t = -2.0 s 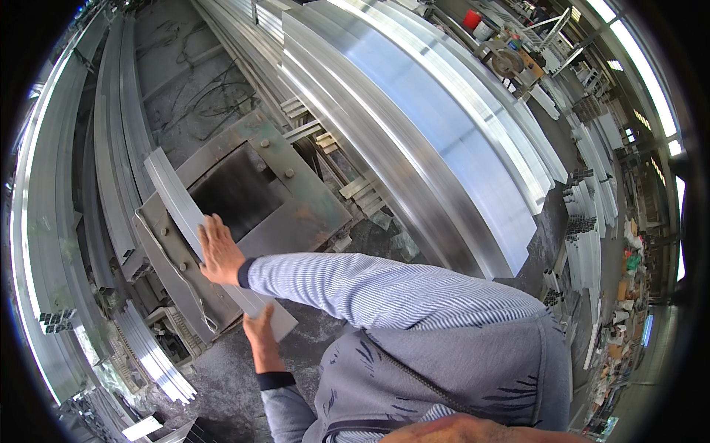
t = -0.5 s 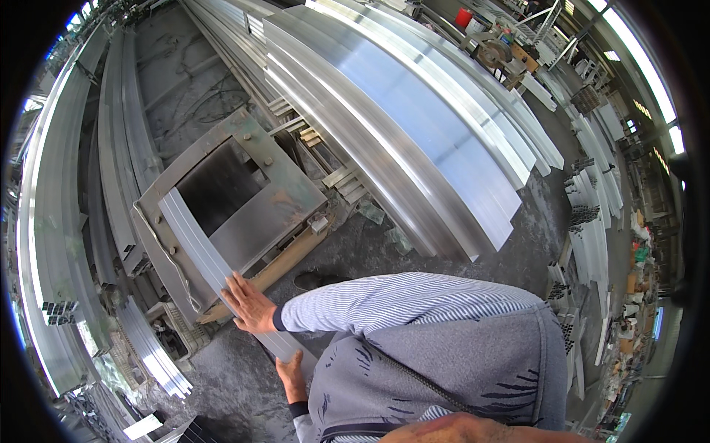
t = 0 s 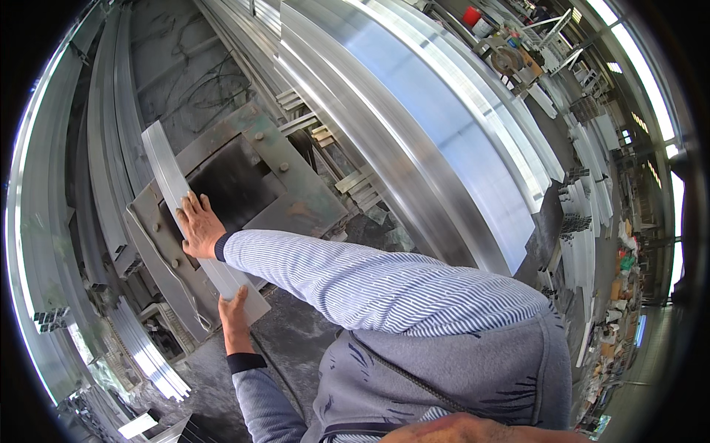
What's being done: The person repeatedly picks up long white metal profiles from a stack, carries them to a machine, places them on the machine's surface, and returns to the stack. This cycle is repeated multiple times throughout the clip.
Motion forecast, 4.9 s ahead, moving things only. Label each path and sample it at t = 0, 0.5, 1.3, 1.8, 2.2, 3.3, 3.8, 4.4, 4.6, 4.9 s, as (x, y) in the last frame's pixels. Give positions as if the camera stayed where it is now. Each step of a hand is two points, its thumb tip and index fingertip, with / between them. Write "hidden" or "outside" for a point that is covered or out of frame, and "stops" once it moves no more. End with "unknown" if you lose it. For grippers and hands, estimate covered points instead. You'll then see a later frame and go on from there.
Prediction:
pair of long white metal profiles: (195, 227) (216, 263) (249, 329) (210, 308) (184, 226) (222, 290) (243, 324) (176, 229) (171, 210) (174, 206)
left hand: (245, 288)/(239, 280) (285, 331)/(275, 323) (328, 386)/(318, 378) (281, 382)/(289, 357) (247, 305)/(224, 314) (309, 359)/(286, 370) (319, 387)/(302, 398) (251, 308)/(229, 318) (238, 288)/(214, 298) (243, 289)/(220, 300)
right hand: (186, 243)/(181, 210) (221, 293)/(211, 261) (265, 362)/(250, 335) (214, 317)/(205, 271) (186, 267)/(177, 232) (247, 341)/(230, 311) (273, 378)/(255, 349) (191, 282)/(178, 245) (179, 259)/(169, 222) (184, 259)/(174, 223)

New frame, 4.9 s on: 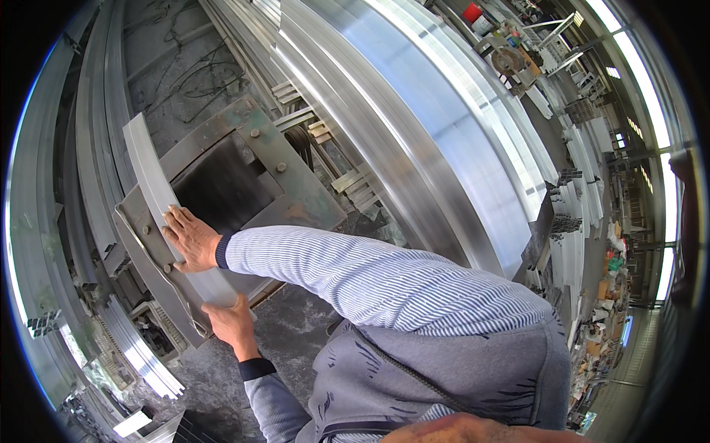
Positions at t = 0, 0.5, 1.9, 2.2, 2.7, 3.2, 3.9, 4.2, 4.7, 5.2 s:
pair of long white metal profiles: (165, 208) (194, 265) (288, 377) (304, 434) outside outside outside outside outside outside
left hand: (239, 295)/(215, 306) (284, 341)/(261, 353) (350, 414)/(332, 420) outside outside (408, 434)/(409, 424) (439, 433)/(433, 426) (453, 431)/(448, 424) (469, 437)/(469, 427) outside
right hand: (177, 265)/(166, 226) (222, 325)/(204, 290) (308, 384)/(288, 376) (307, 370)/(293, 365) (302, 335)/(293, 330) (272, 322)/(268, 319) (290, 336)/(286, 332) (312, 361)/(307, 357) (340, 426)/(334, 424) outside

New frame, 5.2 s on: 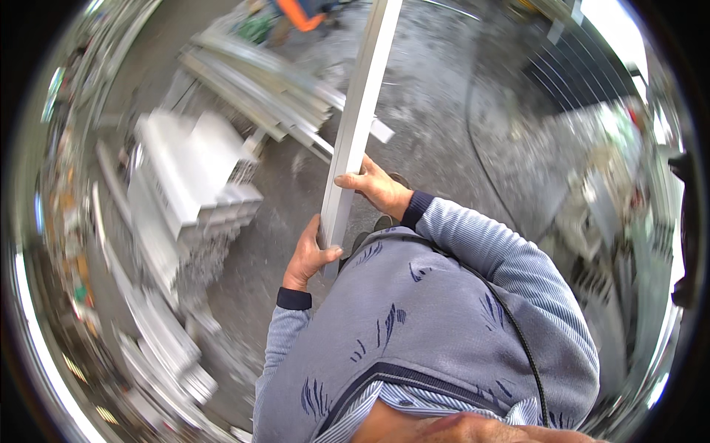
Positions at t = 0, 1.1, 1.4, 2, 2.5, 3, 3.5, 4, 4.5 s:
pair of long white metal profiles: (355, 124) (565, 351) (555, 348) (550, 347) (551, 346) (553, 344) (553, 352) (555, 371) (571, 376)
left hand: (343, 252)/(332, 220) (525, 344)/(535, 324) (538, 341)/(536, 333) (528, 345)/(527, 332) (534, 343)/(526, 338) (528, 344)/(520, 337) (516, 350)/(512, 341) (530, 363)/(527, 356) (553, 370)/(551, 364)
right hand: (339, 180)/(337, 154) (553, 337)/(552, 329) (550, 342)/(548, 335) (543, 345)/(540, 341) (542, 346)/(543, 348) (545, 340)/(544, 346) (546, 338)/(545, 360) (552, 357)/(548, 375) (572, 364)/(570, 376)

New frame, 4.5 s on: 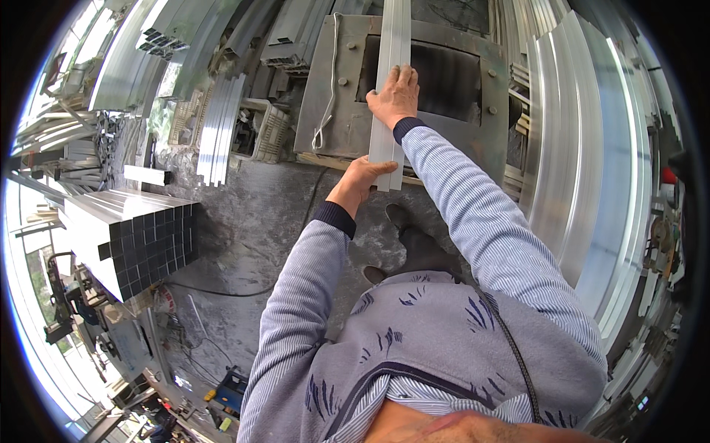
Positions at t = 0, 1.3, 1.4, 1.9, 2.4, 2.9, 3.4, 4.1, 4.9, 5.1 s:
pair of long white metal profiles: (392, 80) (372, 201) (368, 203) (379, 159) (389, 82) (379, 133) (371, 180) (349, 262) (345, 399) (363, 418)
left hand: (396, 167)/(393, 162) (368, 293)/(367, 282) (366, 297)/(365, 285) (372, 263)/(380, 251) (388, 188)/(357, 172) (377, 247)/(349, 232) (368, 286)/(343, 272) (345, 338)/(323, 327) (393, 394)/(396, 394) (391, 401)/(399, 397)
right hand: (374, 93)/(397, 68) (352, 235)/(375, 206) (348, 240)/(372, 209) (377, 172)/(385, 142) (366, 100)/(381, 68) (356, 164)/(368, 130) (347, 212)/(360, 179) (346, 283)/(345, 254) (389, 249)/(386, 239) (375, 240)/(374, 235)

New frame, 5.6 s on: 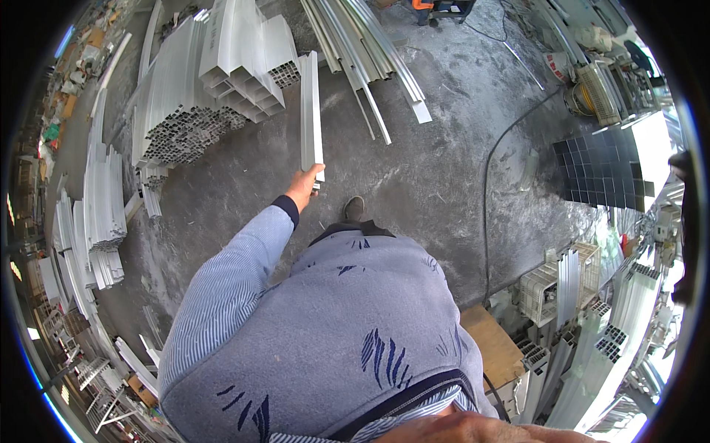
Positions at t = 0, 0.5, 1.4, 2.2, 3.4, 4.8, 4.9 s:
pair of long white metal profiles: (312, 116) (291, 80) (278, 25) (273, 48) hidden hidden hidden
left hand: (322, 164)/(319, 174) (306, 118)/(302, 131) (283, 51)/(273, 63) (279, 71)/(270, 79) (306, 86)/(296, 92) (454, 175)/(447, 173) (473, 185)/(466, 182)
right hand: (440, 300)/(439, 299) (441, 274)/(441, 276) (460, 198)/(459, 197) (399, 174)/(404, 176) (358, 174)/(365, 182) (385, 294)/(385, 296) (407, 307)/(405, 310)

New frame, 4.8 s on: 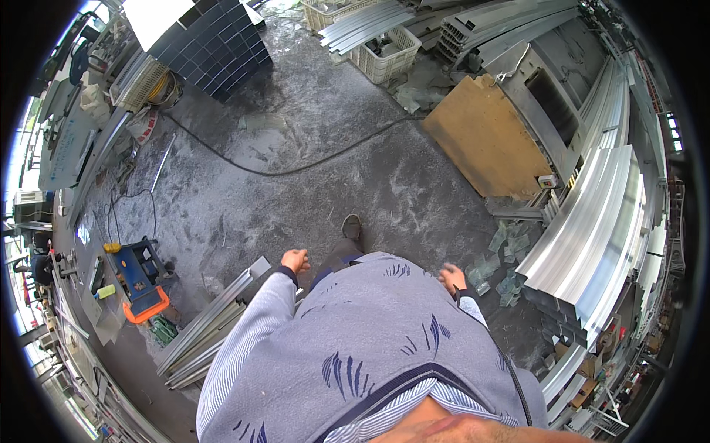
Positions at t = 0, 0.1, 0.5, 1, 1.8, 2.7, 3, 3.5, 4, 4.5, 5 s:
pair of long white metal profiles: (375, 31) (375, 31) (375, 31) (375, 31) (375, 31) (363, 37) (367, 38) (383, 31) (435, 6) (519, 47) (543, 91)
left hand: (306, 249)/(307, 253) (306, 227)/(306, 232) (320, 176)/(316, 181) (333, 149)/(329, 158) (328, 56)/(323, 69) (349, 60)/(339, 48) (353, 63)/(344, 52) (370, 61)/(357, 55) (414, 27)/(424, 41) (485, 85)/(469, 67) (521, 126)/(509, 103)
right hand: (441, 272)/(443, 265) (448, 254)/(451, 247) (486, 160)/(488, 152) (485, 72)/(488, 62) (494, 81)/(494, 68) (497, 81)/(497, 74) (496, 79)/(496, 73) (493, 78)/(492, 69) (478, 68)/(484, 61) (499, 49)/(504, 58) (524, 89)/(539, 83)

